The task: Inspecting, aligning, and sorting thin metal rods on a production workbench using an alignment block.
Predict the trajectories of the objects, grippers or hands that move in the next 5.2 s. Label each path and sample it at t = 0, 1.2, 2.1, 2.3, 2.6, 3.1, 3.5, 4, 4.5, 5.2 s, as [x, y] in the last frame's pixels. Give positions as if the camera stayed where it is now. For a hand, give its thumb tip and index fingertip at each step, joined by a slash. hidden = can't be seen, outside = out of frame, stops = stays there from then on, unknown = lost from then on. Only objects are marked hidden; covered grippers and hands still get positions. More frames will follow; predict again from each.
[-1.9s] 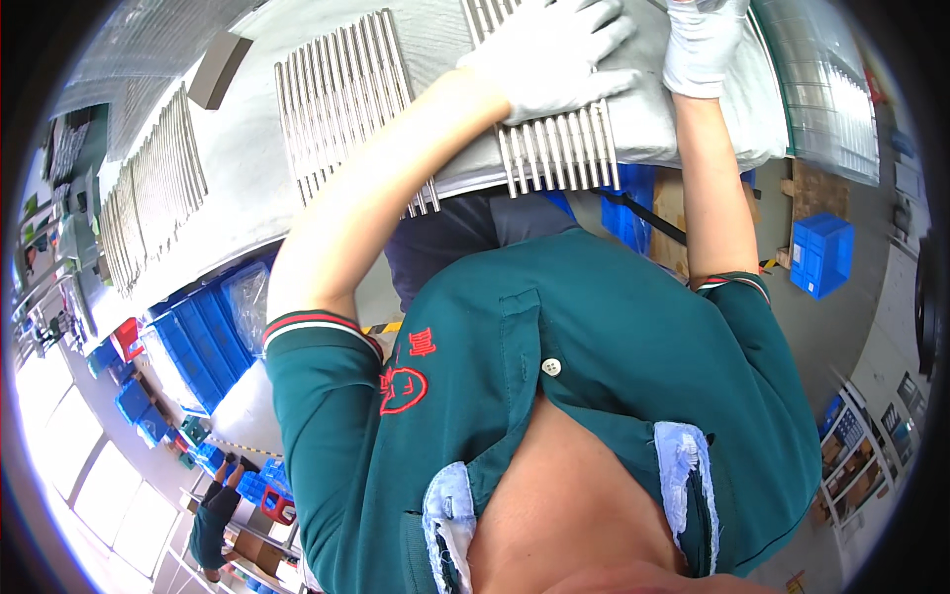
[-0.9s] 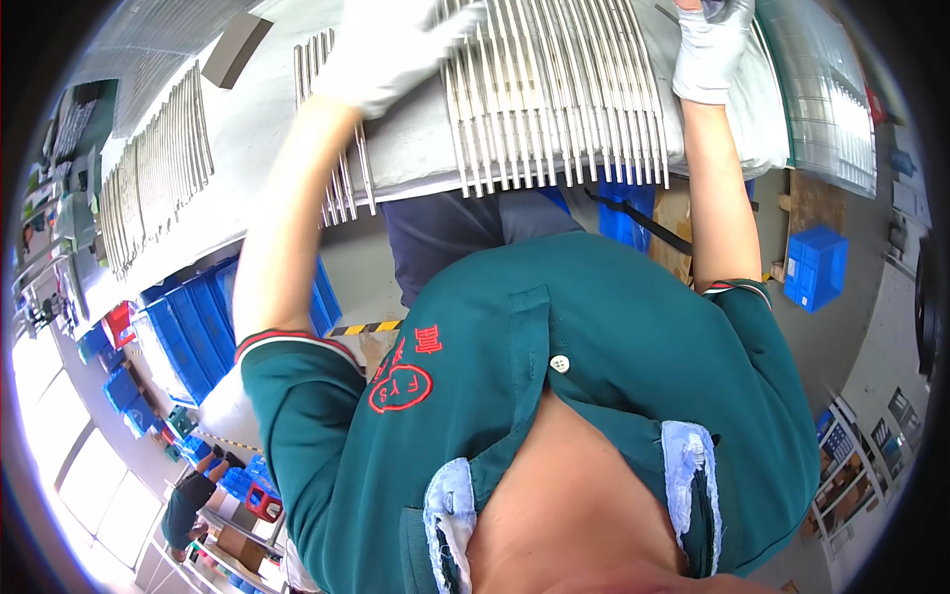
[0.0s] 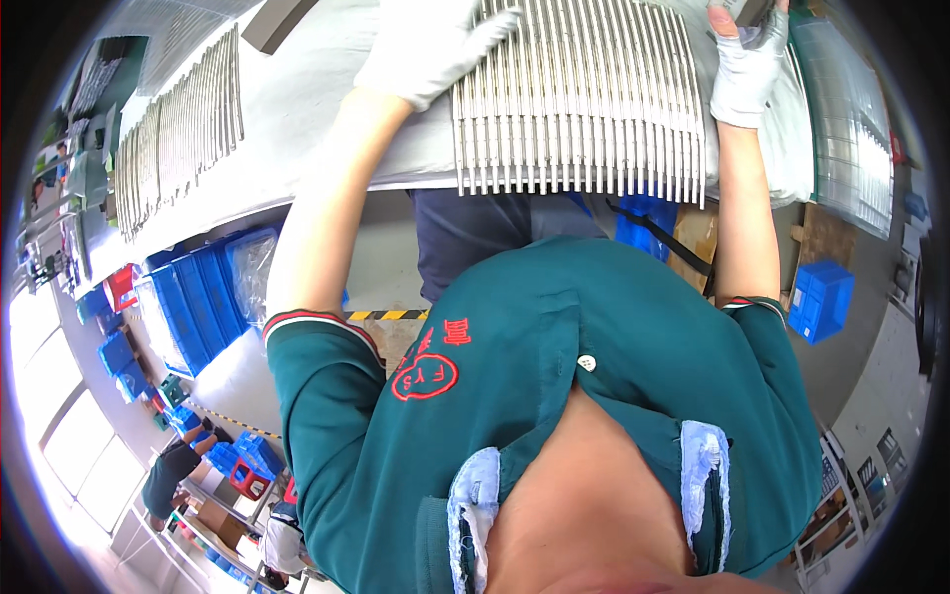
dark gray sanding block: [754, 10] [745, 0] outside [765, 4] [761, 37] hidden hidden hidden hidden [774, 47]
batch of thin metal rods: [576, 97] [579, 105] [577, 101] [579, 99] [564, 99] [564, 107] [535, 113] [573, 109] [537, 108] [527, 95]
left hand: [518, 16]/outside [619, 56]/outside [616, 63]/outside [573, 57]/outside [498, 38]/outside [699, 82]/[700, 35] [613, 69]/[618, 14] [697, 93]/[697, 42] [676, 85]/[681, 34] [602, 159]/[587, 65]
right hand: [715, 7]/outside [717, 5]/outside [724, 7]/[779, 3] [733, 12]/[789, 9] [724, 11]/[795, 8] [720, 14]/[805, 16] [733, 19]/[806, 15] [729, 18]/[803, 16] [740, 17]/[810, 22] [742, 15]/[805, 16]

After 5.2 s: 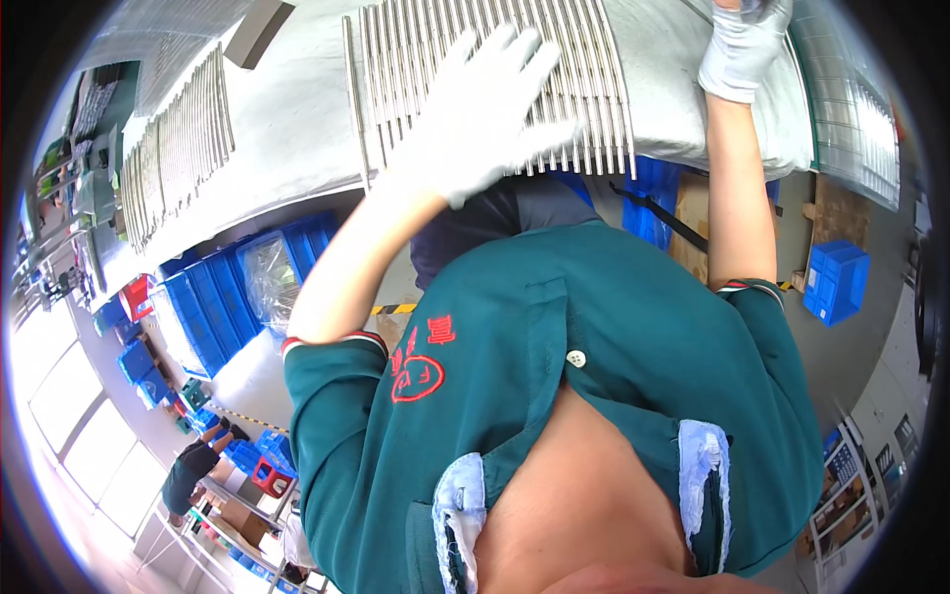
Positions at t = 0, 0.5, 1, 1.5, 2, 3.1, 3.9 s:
dark gray sanding block: [751, 6] outside outside outside [431, 59] [360, 58] [378, 60]
single thin metal rod: hidden hidden [510, 7] [336, 176] [382, 163] [388, 163] [407, 162]
left hand: [577, 138]/[554, 44] [547, 168]/[544, 117] outside [317, 163]/[349, 183] [372, 171]/[401, 185] [381, 165]/[411, 168] [415, 170]/[430, 165]

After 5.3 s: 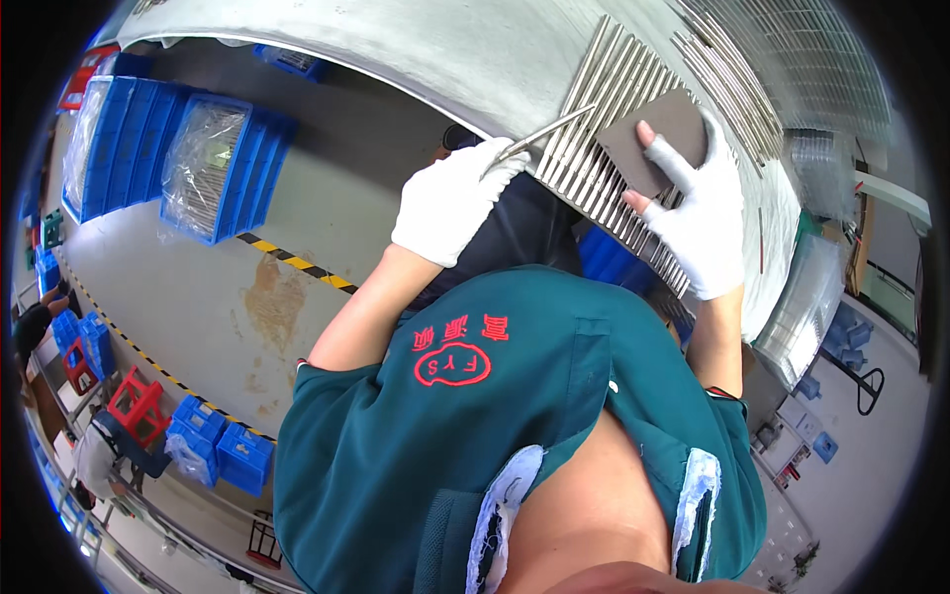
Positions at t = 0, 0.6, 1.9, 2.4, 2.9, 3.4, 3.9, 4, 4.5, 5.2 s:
dark gray sanding block: [653, 141] [627, 109] [642, 129] [624, 111] [646, 133] [608, 87] [632, 128] [600, 89] [615, 102] [791, 187]
single thin metal rod: [520, 146] [505, 153] [518, 152] [511, 163] [516, 155] [510, 154] [513, 146] [508, 149] [498, 149] [484, 32]
left hand: [511, 169]/[502, 146] [512, 171]/[503, 158] [510, 144]/[521, 171] [515, 146]/[529, 170] [513, 154]/[516, 174] [510, 175]/[508, 156] [507, 162]/[498, 147] [506, 162]/[499, 147] [501, 167]/[497, 146] [475, 48]/[501, 32]
right hand: [632, 192]/[638, 122] [609, 156]/[603, 90] [622, 184]/[618, 118] [607, 163]/[598, 98] [624, 188]/[628, 118] [595, 143]/[587, 78] [612, 185]/[613, 114] [587, 158]/[578, 80] [608, 159]/[600, 92] [772, 180]/[801, 195]

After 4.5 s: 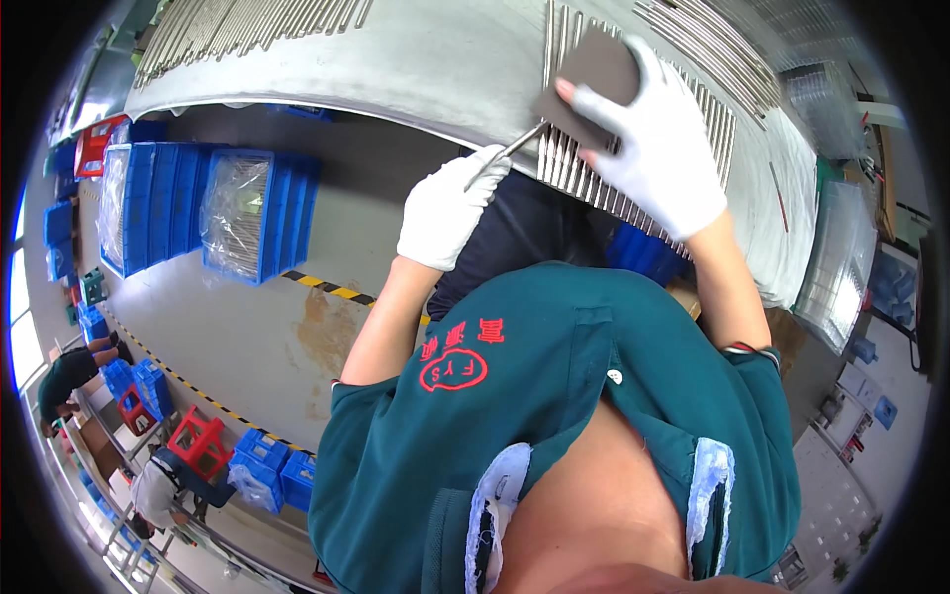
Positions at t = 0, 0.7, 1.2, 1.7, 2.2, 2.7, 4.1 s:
dark gray sanding block: [588, 88] [796, 132] [782, 127] [775, 120] [777, 121] [779, 120] [786, 157]
batch of thin metal rods: [632, 131] [632, 131] [632, 131] [632, 131] [632, 131] [628, 146] [621, 161]
single thin metal rod: [497, 157] [436, 59] hidden hidden hidden hidden hidden
left hand: [503, 174]/[496, 155] [432, 76]/[452, 55] [505, 88]/[534, 62] [535, 71]/[552, 46] [557, 53]/[577, 27] [649, 97]/[657, 57] [713, 177]/[730, 136]
right hand: [598, 145]/[569, 83] [773, 128]/[809, 138] [755, 122]/[799, 127] [750, 122]/[792, 119] [747, 121]/[792, 120] [755, 127]/[792, 129] [767, 130]/[812, 137]

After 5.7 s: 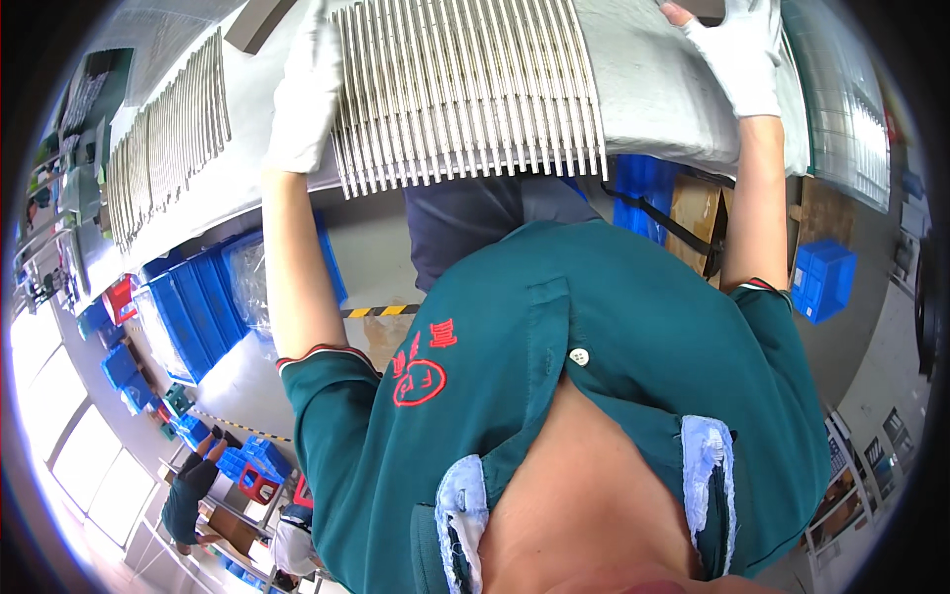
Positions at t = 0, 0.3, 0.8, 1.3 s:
left hand: [331, 31]/[324, 12] [236, 74]/[269, 22] [245, 71]/[267, 26] [239, 75]/[275, 20]
right hand: [679, 20]/outside [470, 80]/outside [531, 52]/outside [363, 116]/[323, 61]

